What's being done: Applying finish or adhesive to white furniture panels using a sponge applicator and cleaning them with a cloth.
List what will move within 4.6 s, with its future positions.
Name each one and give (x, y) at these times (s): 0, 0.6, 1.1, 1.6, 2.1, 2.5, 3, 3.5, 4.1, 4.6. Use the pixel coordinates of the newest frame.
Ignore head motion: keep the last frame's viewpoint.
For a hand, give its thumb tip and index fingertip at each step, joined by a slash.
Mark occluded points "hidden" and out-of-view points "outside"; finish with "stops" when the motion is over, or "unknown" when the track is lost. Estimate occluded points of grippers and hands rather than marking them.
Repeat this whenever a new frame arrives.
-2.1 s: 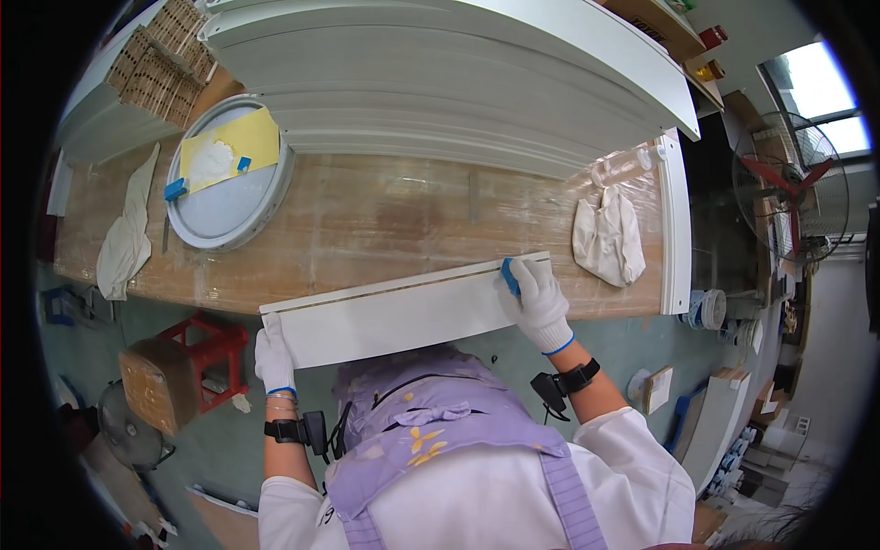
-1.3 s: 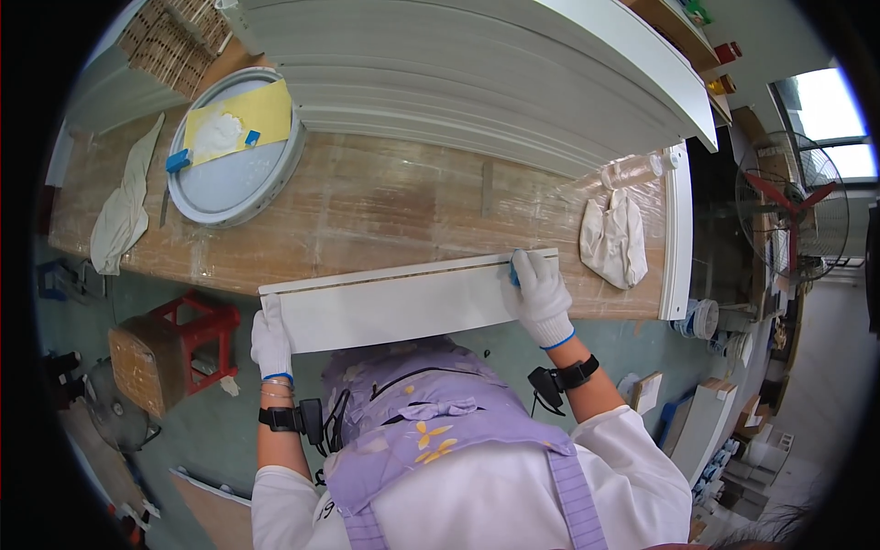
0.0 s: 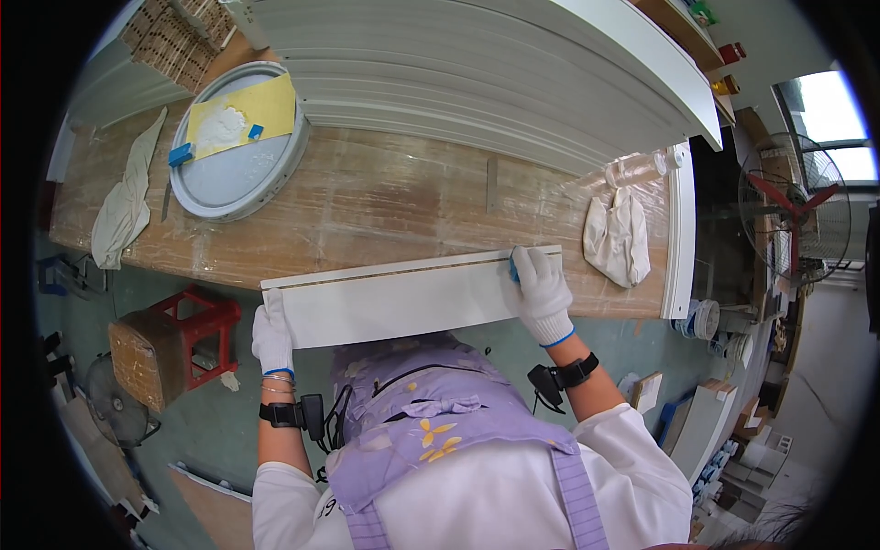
white grooved panel: (411, 298) (415, 296) (425, 295) (397, 297) (387, 297) (329, 329) (319, 346) (316, 346) (340, 386) (345, 380)
blue sponge block: (514, 268) (600, 263) (579, 292) (536, 266) (398, 250) (206, 306) (170, 344) (176, 362) (186, 415) (186, 421)
left hand: (274, 292)/(275, 312) (272, 290)/(272, 310) (272, 290)/(276, 303) (254, 311)/(289, 314) (261, 320)/(296, 318) (258, 352)/(292, 319) (276, 381)/(294, 319) (276, 381)/(299, 323) (203, 336)/(286, 307) (208, 333)/(291, 303)
right hand: (512, 269)/(520, 251) (602, 263)/(605, 252) (595, 293)/(584, 282) (561, 262)/(547, 253) (430, 224)/(428, 217) (284, 289)/(230, 258) (253, 294)/(193, 292) (251, 293)/(190, 298) (265, 358)/(203, 363) (260, 361)/(200, 363)

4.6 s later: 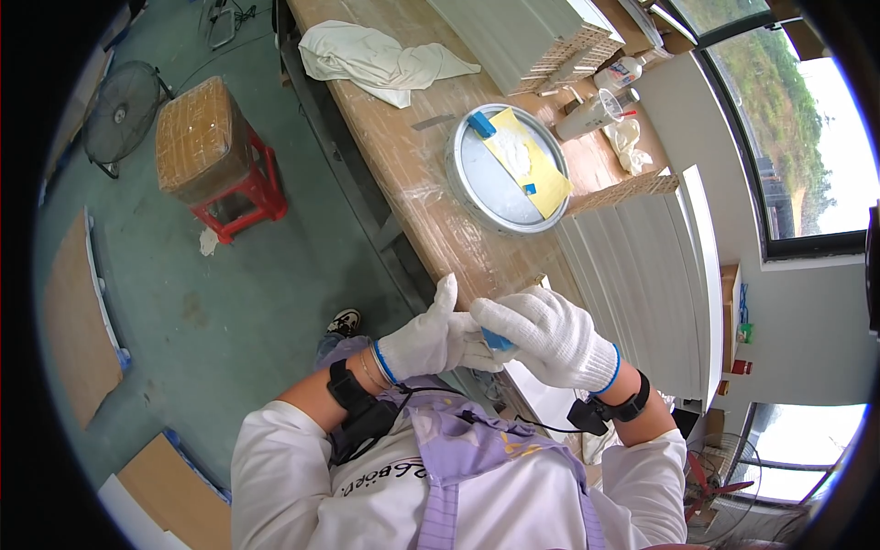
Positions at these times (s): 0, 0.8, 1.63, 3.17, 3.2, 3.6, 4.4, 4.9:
white grooved panel: (547, 396) (550, 388) (532, 343) (570, 429) (569, 429) (576, 422) (636, 427) (674, 470)
blue sponge block: (498, 338) (509, 332) (548, 238) (522, 212) stops
left hand: (445, 270)/(515, 323) (447, 269)/(513, 322) (424, 279)/(451, 311) (480, 317)/(492, 322) (484, 321)/(493, 324) (489, 308)/(509, 282) (546, 370)/(546, 376) (588, 415)/(585, 399)
right hand: (512, 344)/(483, 301) (516, 343)/(493, 303) (539, 251)/(556, 236) (526, 438)/(518, 411) (525, 438)/(517, 412) (543, 444)/(546, 425) (562, 451)/(576, 446) (602, 482)/(592, 476)

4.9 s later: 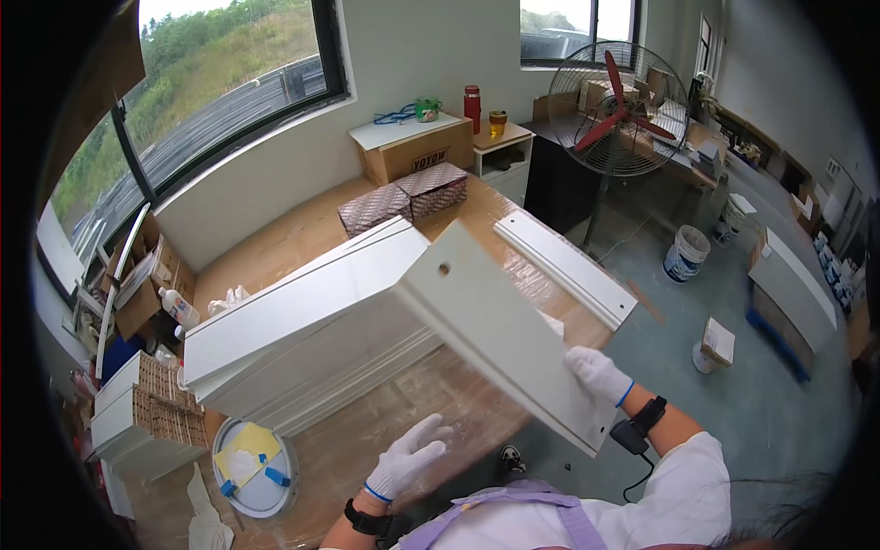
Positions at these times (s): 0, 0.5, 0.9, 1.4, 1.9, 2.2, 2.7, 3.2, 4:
white grooved panel: (512, 338) (576, 241) (558, 241) (561, 241) (550, 245) (535, 243) (509, 278) stops
left hand: (437, 446)/(438, 421) (437, 461)/(412, 434) (437, 468)/(410, 437) (438, 464)/(413, 432) (441, 454)/(419, 423) (440, 454)/(418, 425) (483, 537)/(474, 533) outside outside
right hand: (569, 358)/(564, 363) (597, 253)/(604, 267) (578, 252)/(586, 264) (577, 255)/(585, 261) (567, 283)/(574, 256) (569, 294)/(575, 274) (560, 311)/(566, 314) (569, 334)/(572, 328) (612, 367)/(611, 362)

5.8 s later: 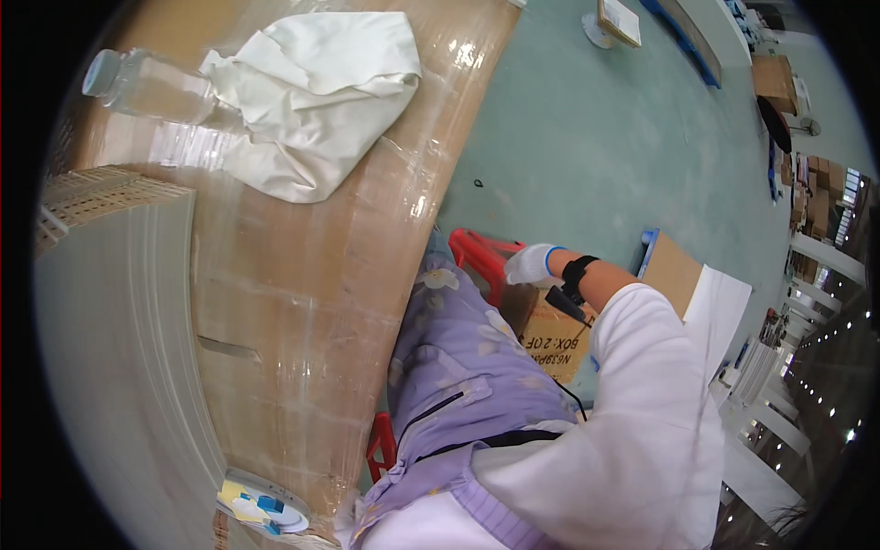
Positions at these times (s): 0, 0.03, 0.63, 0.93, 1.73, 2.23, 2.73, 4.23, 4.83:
red stool with printed cardboard seat: (525, 302) (526, 305) (543, 286) (543, 286) (532, 289) (525, 287) (515, 286) hidden hidden
left hand: (336, 490)/(334, 483) (334, 489)/(332, 483) (310, 449)/(313, 452) (300, 440)/(310, 452) (302, 440)/(314, 454) (294, 401)/(303, 417) (308, 426)/(319, 441) (344, 420)/(298, 432) (347, 413)/(298, 429)
right hand: (518, 277)/(522, 272) (516, 283)/(519, 278) (633, 34)/(646, 39) (527, 140)/(530, 134) (477, 310)/(479, 307) (470, 324)/(474, 317) (473, 336)/(475, 330) (524, 166)/(506, 156) (358, 475)/(286, 492)

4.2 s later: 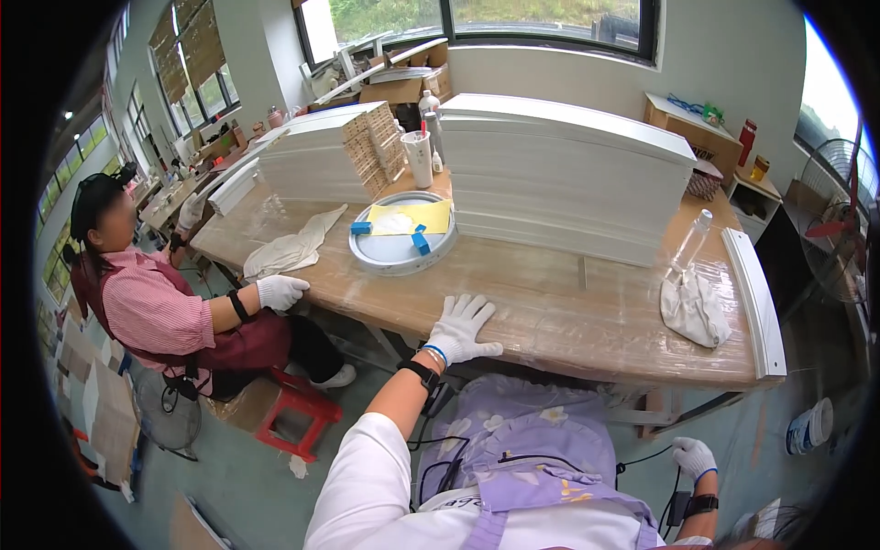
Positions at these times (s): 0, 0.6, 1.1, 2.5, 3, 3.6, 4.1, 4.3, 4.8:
white grooved panel: (577, 120) (577, 120) (546, 120) (550, 347) (555, 341) (551, 371) (569, 360) (561, 358) (558, 346)
left hand: (498, 345)/(489, 306) (496, 351)/(487, 307) (498, 355)/(490, 314) (446, 322)/(461, 322) (453, 327)/(466, 320) (429, 359)/(442, 355) (442, 359)/(459, 354) (439, 360)/(458, 357) (444, 393)/(461, 374)
right hand: (677, 454)/(673, 447) (637, 295)/(636, 259) (618, 147)/(605, 124) (569, 279)/(575, 282) (578, 275)/(579, 275) (625, 341)/(626, 333) (555, 346)/(556, 342) (587, 343)/(595, 327) (517, 343)/(521, 320)

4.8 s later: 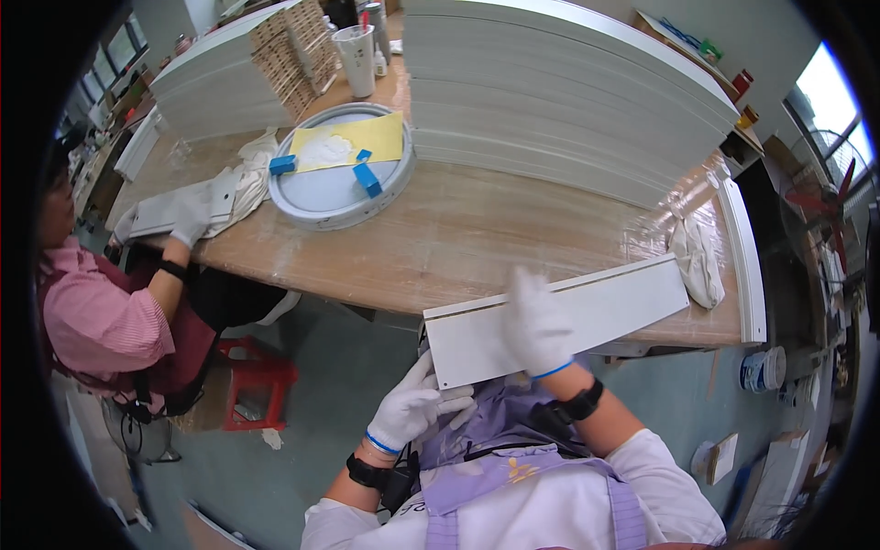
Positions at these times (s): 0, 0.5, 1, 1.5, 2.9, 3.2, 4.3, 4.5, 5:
white grooved panel: (571, 319) (563, 319) (571, 321) (516, 323) (522, 314) (539, 320) (563, 305) (550, 312) (560, 307)
thin metal scraper blade: hidden hidden hidden (683, 295) (696, 284) (658, 266) hidden hidden hidden
left hand: (433, 386)/(445, 350) (368, 361)/(440, 355) (397, 346)/(445, 347) (368, 348)/(379, 340) (366, 359)/(369, 339) (381, 370)/(377, 341) (401, 334)/(431, 325) (378, 345)/(437, 338) (378, 361)/(445, 348)
right hand: (514, 308)/(518, 278) (483, 327)/(482, 297) (485, 383)/(472, 368) (679, 299)/(682, 292) (703, 277)/(698, 272) (658, 275)/(659, 273) (520, 320)/(514, 299) (569, 294)/(573, 274) (483, 313)/(475, 285)

